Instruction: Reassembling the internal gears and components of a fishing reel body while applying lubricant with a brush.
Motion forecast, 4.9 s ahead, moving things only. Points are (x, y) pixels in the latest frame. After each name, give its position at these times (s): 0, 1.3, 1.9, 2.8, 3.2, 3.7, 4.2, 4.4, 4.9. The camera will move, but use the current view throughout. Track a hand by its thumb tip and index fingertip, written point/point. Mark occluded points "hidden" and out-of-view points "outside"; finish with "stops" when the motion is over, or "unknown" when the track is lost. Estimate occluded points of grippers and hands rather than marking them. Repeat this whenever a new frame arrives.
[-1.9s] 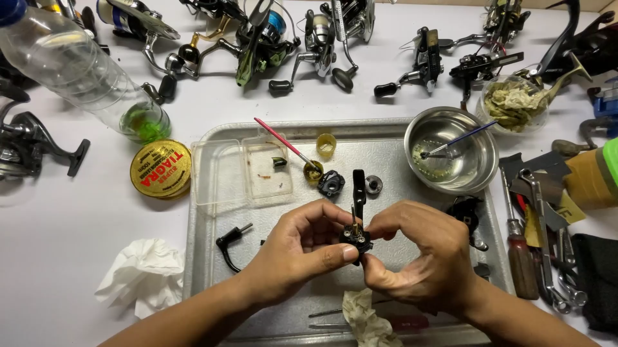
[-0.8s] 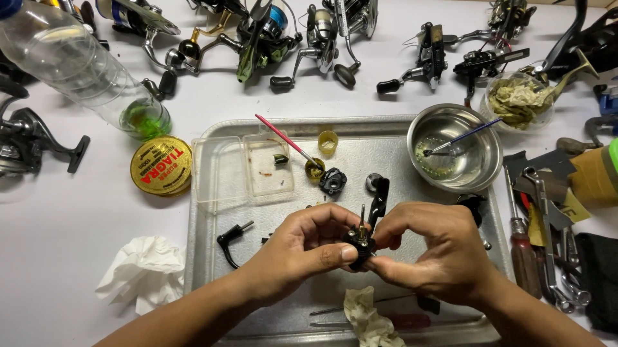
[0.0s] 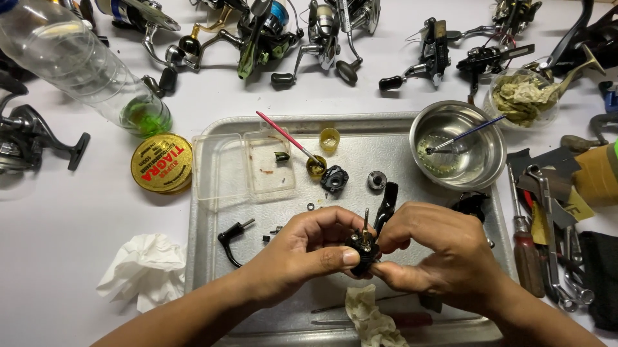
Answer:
black fishing reel body: (364, 249) (355, 227) (346, 247) (355, 253) stops
silver drive gear with shaft: hidden (392, 212) (400, 214) (391, 229) (395, 233) (397, 234) (396, 238) (396, 234) (394, 231)
left hand: (357, 256)/(369, 236) (345, 231)/(353, 212) (336, 235)/(335, 243) (345, 262)/(337, 256) (384, 253)/(385, 236) (393, 242)/(389, 240) (390, 241)/(385, 239) (393, 241)/(386, 236) (390, 238)/(386, 226)
right hand: (368, 265)/(385, 252) (396, 222)/(400, 204) (411, 222)/(405, 206) (403, 233)/(406, 219) (407, 231)/(410, 223) (405, 232)/(407, 226) stops

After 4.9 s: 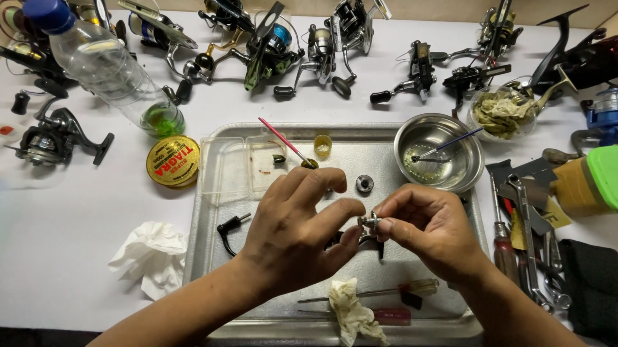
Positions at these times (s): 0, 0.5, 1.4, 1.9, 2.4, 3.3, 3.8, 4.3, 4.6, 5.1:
black fishing reel body: (340, 238) (340, 238) (340, 238) (340, 238) (340, 238) (340, 238) (340, 238) (340, 238) (340, 242) (343, 217)
silver drive gear with shaft: (371, 222) (374, 209) (384, 198) (383, 197) (386, 196) (386, 196) (384, 196) (382, 197) (383, 198) (385, 204)
crumpled grease-stained tissue: (353, 310) (353, 310) (370, 315) (367, 316) (341, 319) (342, 327) (364, 304) (356, 306) stops
left hand: (359, 220)/(355, 209) (334, 259)/(330, 232) (351, 301)/(348, 308) (361, 309)/(349, 313) (334, 301)/(334, 304) (352, 340)/(350, 291) (362, 325)/(344, 301) (335, 272)/(321, 227) (336, 257)/(321, 233) (345, 239)/(334, 200)
right hand: (380, 225)/(382, 219) (380, 216)/(384, 208) (392, 204)/(395, 199) (393, 204)/(393, 198) (396, 201)/(397, 195) (394, 202)/(395, 197) (392, 203)/(395, 197) (391, 203)/(393, 198) (391, 204)/(394, 198) (394, 209)/(396, 204)

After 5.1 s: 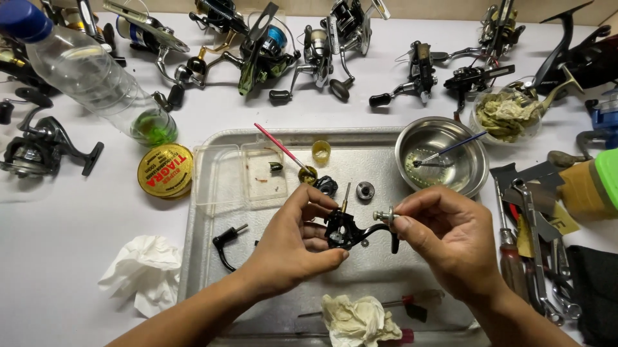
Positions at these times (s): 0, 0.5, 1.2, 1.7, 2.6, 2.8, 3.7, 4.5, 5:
black fishing reel body: (344, 231) (340, 235) (337, 241) (335, 243) (336, 242) (339, 243) (339, 234) (347, 239) (347, 242)
silver drive gear with shaft: (387, 217) (366, 244) (359, 247) (357, 246) (355, 247) (357, 249) (357, 239) (359, 241) (368, 243)
left hand: (346, 254)/(333, 212) (348, 263)/(333, 215) (351, 264)/(334, 225) (349, 265)/(331, 230) (350, 262)/(331, 226) (353, 270)/(334, 229) (354, 268)/(339, 218) (342, 255)/(354, 210) (338, 259)/(353, 216)
right hand: (397, 223)/(399, 216) (371, 254)/(377, 248) (363, 253)/(369, 249) (359, 253)/(366, 250) (357, 254)/(362, 249) (357, 258)/(365, 253) (360, 246)/(369, 241) (364, 245)/(370, 243) (374, 248)/(380, 242)

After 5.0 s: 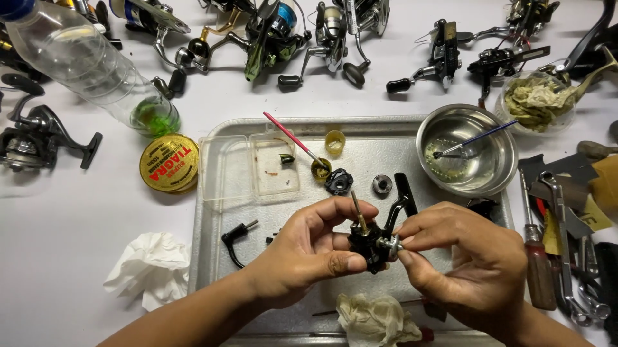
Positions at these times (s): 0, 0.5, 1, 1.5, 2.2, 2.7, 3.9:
silver drive gear with shaft: (393, 246) (402, 248) (392, 253) (388, 254) (386, 258) (387, 256) hidden
left hand: (361, 263)/(374, 214) (361, 273)/(373, 226) (366, 279)/(372, 230) (366, 284)/(373, 230) (368, 280)/(376, 229) (368, 277)/(369, 234) (366, 275)/(357, 233)
right hand: (400, 251)/(406, 244) (408, 257)/(418, 238) (393, 259)/(395, 236) (390, 260)/(398, 251) (386, 267)/(394, 261) (389, 264)/(394, 260) (385, 258)/(388, 255)

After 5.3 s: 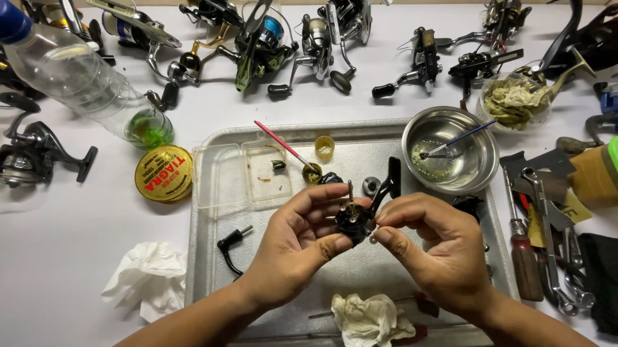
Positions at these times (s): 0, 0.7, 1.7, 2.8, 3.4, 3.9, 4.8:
black fishing reel body: (356, 223) (357, 221) (352, 229) (358, 234) (350, 229) (364, 242) (358, 243)
left hand: (352, 240)/(350, 192) (345, 230)/(347, 191) (347, 244)/(339, 214) (341, 234)/(345, 206) (349, 256)/(330, 212) (363, 274)/(346, 220) (361, 270)/(336, 234)
right hand: (381, 231)/(383, 227) (377, 233)/(395, 158) (367, 241)/(413, 228) (376, 233)/(392, 181) (363, 237)/(366, 232) (379, 243)/(378, 236) (371, 242)/(367, 243)

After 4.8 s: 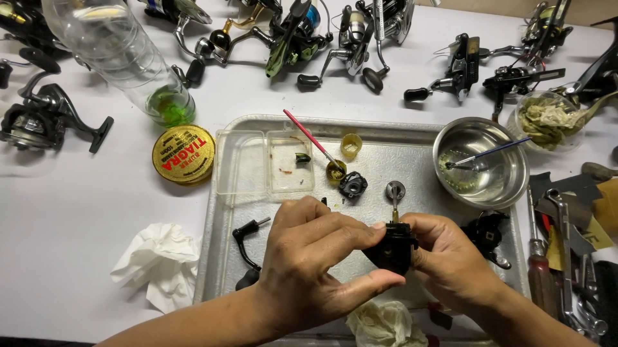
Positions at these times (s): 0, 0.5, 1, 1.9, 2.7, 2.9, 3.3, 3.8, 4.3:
black fishing reel body: (393, 248) (396, 246) (388, 231) (382, 228) (359, 207) (359, 206) (361, 206) (353, 257) (363, 264)
silver drive gear with shaft: hidden hidden hidden (389, 228) (364, 208) (365, 208) (364, 210) (353, 261) (361, 264)
crumpled grease-stained tissue: (383, 325) (383, 325) (383, 325) (383, 325) (370, 329) (367, 318) (370, 313) (479, 213) (468, 212)
left hand: (405, 278)/(380, 237) (403, 282)/(383, 234) (384, 252)/(382, 221) (381, 249)/(385, 210) (355, 220)/(358, 190) (354, 218)/(360, 191) (355, 215)/(362, 186) (339, 258)/(335, 250) (349, 268)/(356, 255)
right hand: (402, 248)/(394, 248) (407, 248)/(404, 248) (407, 233)/(408, 230) (407, 237)/(411, 219) (377, 322)/(387, 321) (372, 313)/(374, 303) (382, 323)/(384, 313) (496, 205)/(491, 199) (490, 198)/(487, 198)

